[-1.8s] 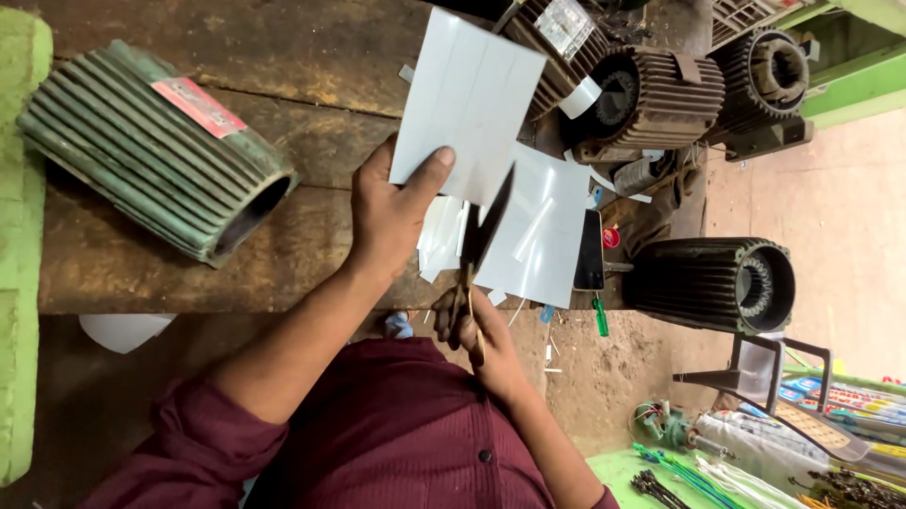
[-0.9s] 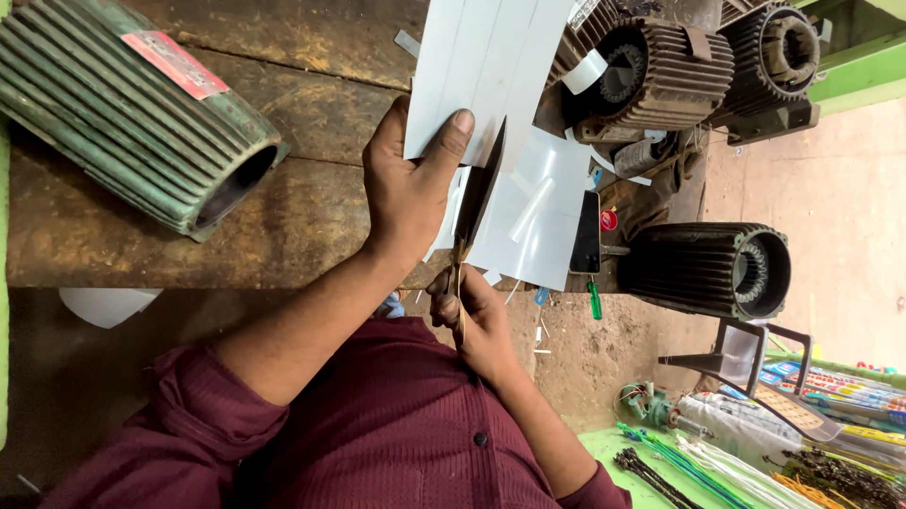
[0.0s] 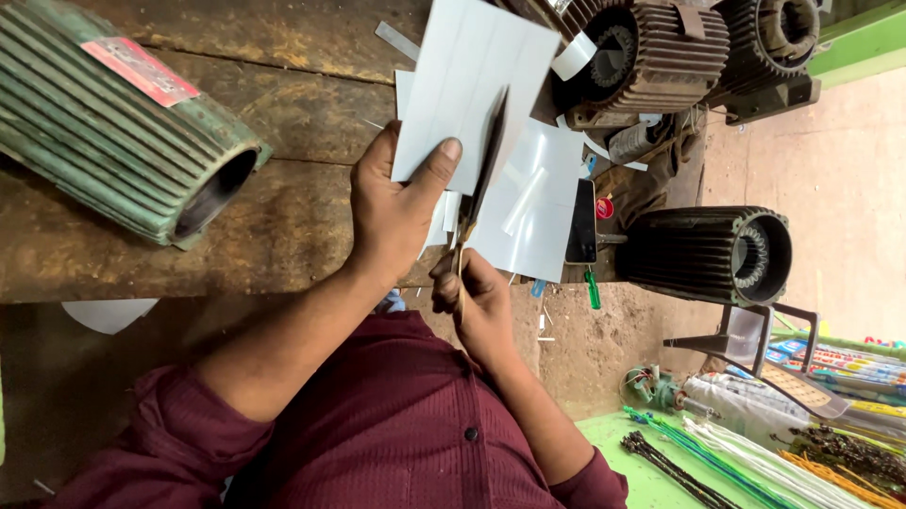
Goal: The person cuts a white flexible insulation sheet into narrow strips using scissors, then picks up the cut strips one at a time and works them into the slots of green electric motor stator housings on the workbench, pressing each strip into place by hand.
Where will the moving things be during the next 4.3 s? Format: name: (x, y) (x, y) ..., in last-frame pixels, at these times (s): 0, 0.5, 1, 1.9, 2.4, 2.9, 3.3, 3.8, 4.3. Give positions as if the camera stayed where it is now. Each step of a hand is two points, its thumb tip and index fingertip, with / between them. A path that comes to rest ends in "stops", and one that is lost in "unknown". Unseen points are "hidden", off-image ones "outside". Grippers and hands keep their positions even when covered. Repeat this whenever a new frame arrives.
gold-handled scissors: (466, 226) (490, 213) (491, 205) (434, 237) (433, 234) (451, 225) (467, 216) (489, 195) (436, 234)
white sheet with ruled lines: (474, 96) (492, 123) (473, 127) (437, 54) (423, 56) (459, 81) (482, 118) (494, 138) (440, 51)
left hand: (450, 148)/(448, 142) (473, 172)/(471, 170) (446, 166)/(457, 166) (422, 113)/(415, 99) (381, 55)/(384, 81) (413, 77)/(405, 102) (439, 108)/(430, 131) (457, 128)/(444, 152) (411, 39)/(409, 62)
right hand: (443, 277)/(437, 277) (468, 254)/(454, 260) (471, 248)/(459, 258) (421, 299)/(414, 291) (413, 293)/(415, 297) (426, 283)/(429, 285) (446, 271)/(439, 271) (460, 245)/(451, 254) (433, 301)/(414, 281)

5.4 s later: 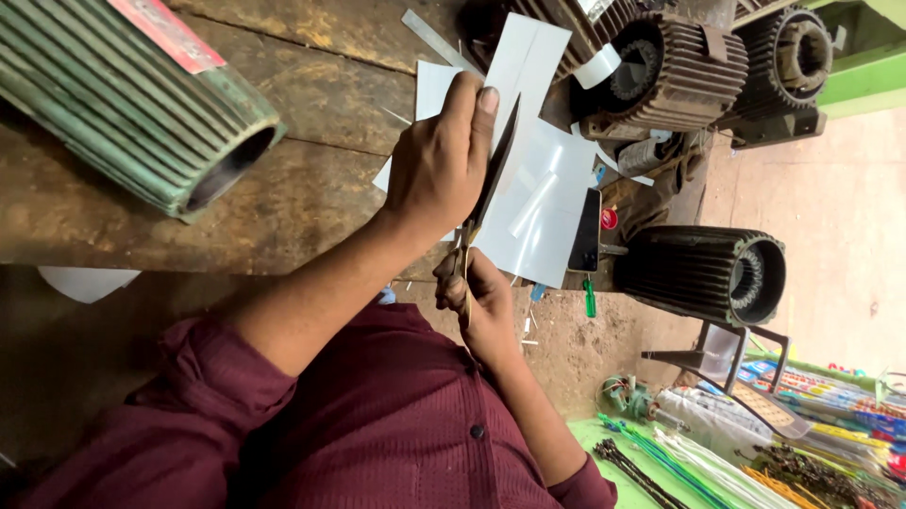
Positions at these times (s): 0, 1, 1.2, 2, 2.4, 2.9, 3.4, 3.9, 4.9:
gold-handled scissors: (470, 228) (503, 220) (485, 218) (515, 223) (529, 205) (540, 176) (528, 162) stops
white sheet with ruled lines: (510, 96) (526, 164) (486, 170) hidden hidden hidden hidden hidden hidden
green finned stator housing with red label: (130, 92) (130, 92) (130, 92) (130, 92) (130, 92) (130, 92) (130, 92) (183, 83) (221, 139)
narrow white insulation strip: hidden hidden hidden hidden hidden hidden (501, 226) (440, 172) (506, 301)
left hand: (493, 95)/(481, 107) (507, 168)/(492, 184) (485, 160)/(469, 174) (488, 155)/(476, 147) (543, 184)/(529, 182) (578, 200)/(567, 188) (518, 200)/(512, 161) outside (495, 307)/(505, 291)
right hand: (450, 280)/(443, 279) (478, 268)/(466, 277) (468, 267)/(459, 280) (517, 255)/(530, 251) (560, 246)/(575, 239) (599, 228)/(611, 211) (523, 205)/(522, 196) (465, 149)/(471, 143) (515, 311)/(527, 306)

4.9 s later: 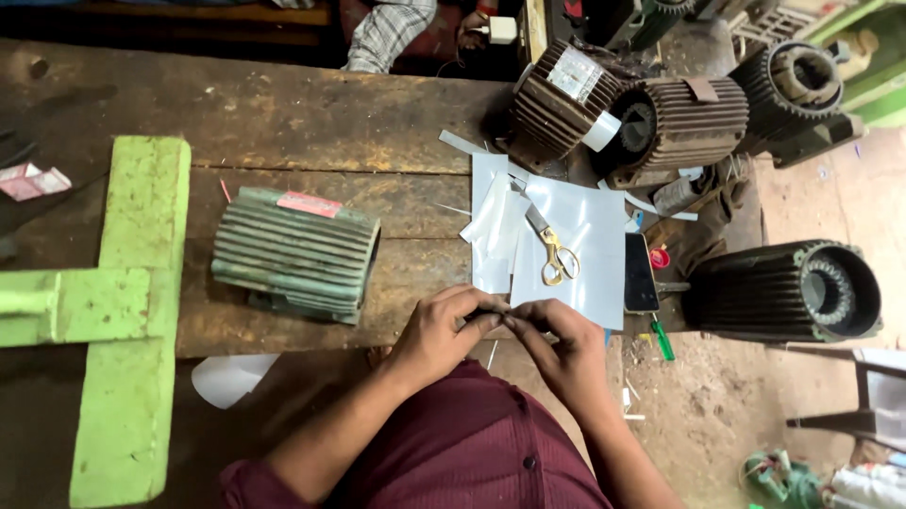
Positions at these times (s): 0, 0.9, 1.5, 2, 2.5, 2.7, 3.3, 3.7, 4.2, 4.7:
gold-handled scissors: (548, 236) (548, 236) (548, 236) (548, 236) (548, 236) (548, 236) (548, 236) (548, 236) (548, 236) (542, 288)
large glossy white sheet: (569, 252) (569, 252) (569, 252) (569, 252) (569, 252) (569, 252) (569, 252) (569, 252) (569, 252) (563, 286)
narrow white insulation strip: (503, 312) (592, 450) (505, 396) (416, 373) (440, 362) (445, 364) (450, 364) (452, 376) (423, 346) (399, 319)
left hand: (494, 319)/(499, 304) (614, 435)/(610, 421) (492, 432)/(485, 409) (403, 378)/(389, 349) (423, 366)/(424, 350) (433, 364)/(432, 351) (445, 356)/(445, 345) (455, 345)/(449, 334) (461, 298)/(463, 295) (432, 352)/(438, 317)
right hand: (512, 320)/(521, 315) (617, 405)/(618, 393) (525, 393)/(520, 382) (458, 381)/(458, 365) (460, 362)/(464, 343) (457, 368)/(464, 362) (461, 359)/(470, 364) (476, 356)/(480, 350) (500, 309)/(497, 280) (497, 295)/(503, 276)

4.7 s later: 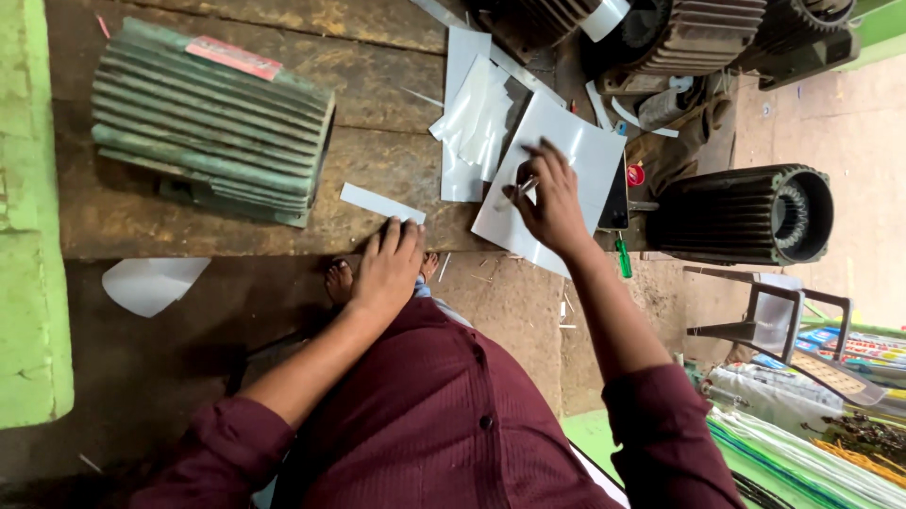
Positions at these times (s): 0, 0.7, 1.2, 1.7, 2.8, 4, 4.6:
gold-handled scissors: (527, 187) (460, 208) (462, 228) (454, 258) (443, 215) (459, 186) (464, 180)
large glossy white sheet: (555, 184) (568, 162) stops
green finned stator housing with red label: (214, 122) (214, 122) (214, 122) (214, 122) (214, 122) (214, 122) (279, 98)
narrow white insulation strip: (382, 205) (369, 196) (376, 190) (434, 205) (358, 195) hidden (409, 175)
left hand: (422, 246)/(430, 206) (418, 247)/(415, 196) (424, 231)/(425, 201) (442, 264)/(455, 259) (413, 220)/(416, 201) (427, 178)/(432, 156) (382, 190)/(363, 175)
right hand: (503, 183)/(513, 160) (405, 191)/(414, 178) (432, 201)/(432, 183) (445, 214)/(433, 231) (411, 198)/(426, 192) (450, 192)/(459, 152) (413, 189)/(409, 162)

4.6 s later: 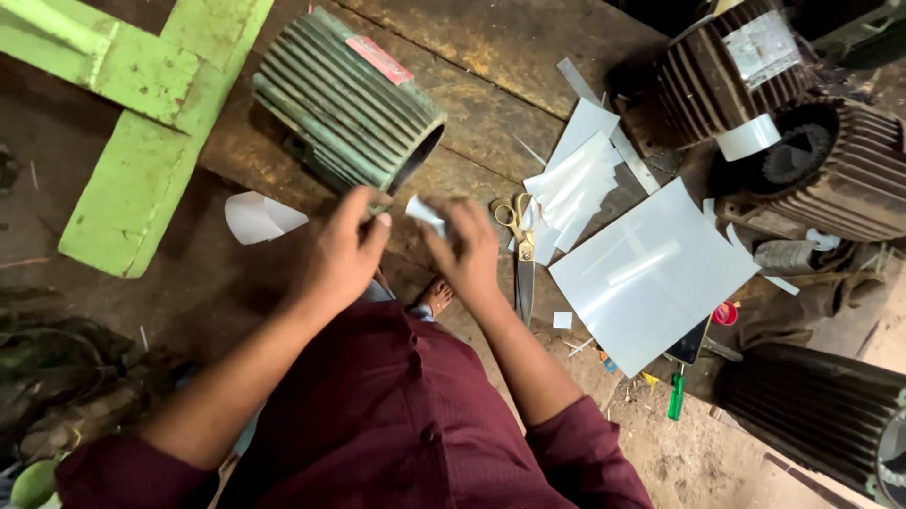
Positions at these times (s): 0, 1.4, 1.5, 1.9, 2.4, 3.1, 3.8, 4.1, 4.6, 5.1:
green finned stator housing with red label: (350, 106) (345, 99) (345, 99) (345, 99) (315, 79) outside (264, 25) (316, 95) (322, 107) (322, 107)
narrow white insulation strip: (426, 215) (414, 164) (406, 156) (403, 153) hidden hidden hidden hidden hidden hidden
left hand: (386, 217)/(377, 196) (309, 241)/(300, 223) (309, 240)/(302, 223) (294, 227)/(288, 210) (237, 152)/(237, 142) outside outside (173, 6)/(195, 3) (155, 78)/(160, 73) outside/(93, 98)
right hand: (425, 229)/(430, 203) (412, 181)/(426, 152) (408, 168)/(418, 154) (405, 169)/(417, 163) (375, 153)/(384, 133) (313, 108)/(324, 95) (320, 122)/(337, 110) (352, 121)/(375, 114) (521, 132)/(560, 91) (633, 172)/(640, 159)

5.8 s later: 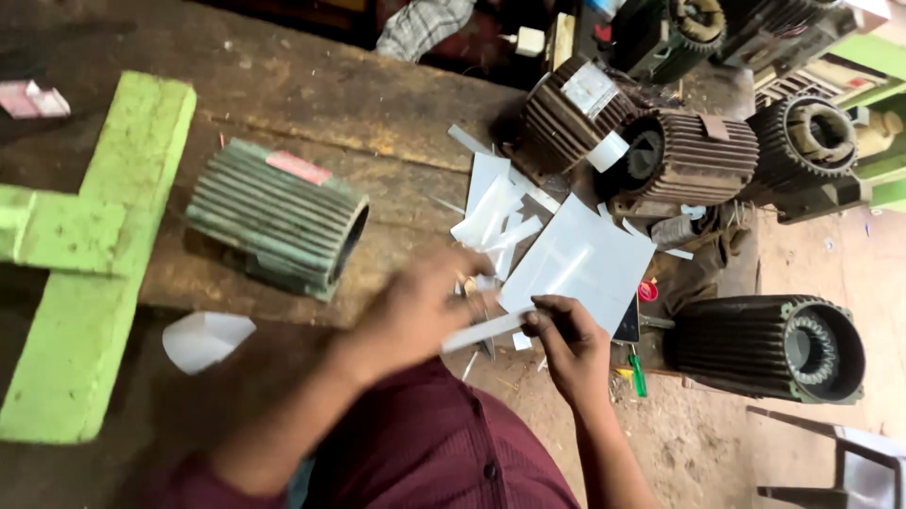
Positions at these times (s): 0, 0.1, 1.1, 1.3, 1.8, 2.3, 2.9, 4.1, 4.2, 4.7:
gold-handled scissors: (474, 290) (474, 290) (474, 290) (474, 290) (474, 290) (474, 290) (474, 290) (461, 325) (455, 327) (459, 337)
narrow white insulation strip: (487, 329) (496, 300) (350, 275) (344, 300) (367, 288) (356, 294) (360, 326) (335, 255) stops
left hand: (481, 291)/(482, 266) (489, 307)/(491, 288) (334, 269)/(337, 259) (340, 277)/(340, 269) (359, 289)/(354, 264) (351, 292)/(355, 280) (368, 283)/(374, 270) (368, 286)/(385, 256) stops
right hand: (535, 315)/(535, 303) (513, 306)/(513, 298) (368, 288)/(372, 277) (371, 302)/(375, 291) (392, 308)/(403, 286) (368, 313)/(372, 300) (415, 296)/(419, 287) (380, 265)/(395, 259) (380, 267)/(390, 257) (383, 275)/(385, 264)

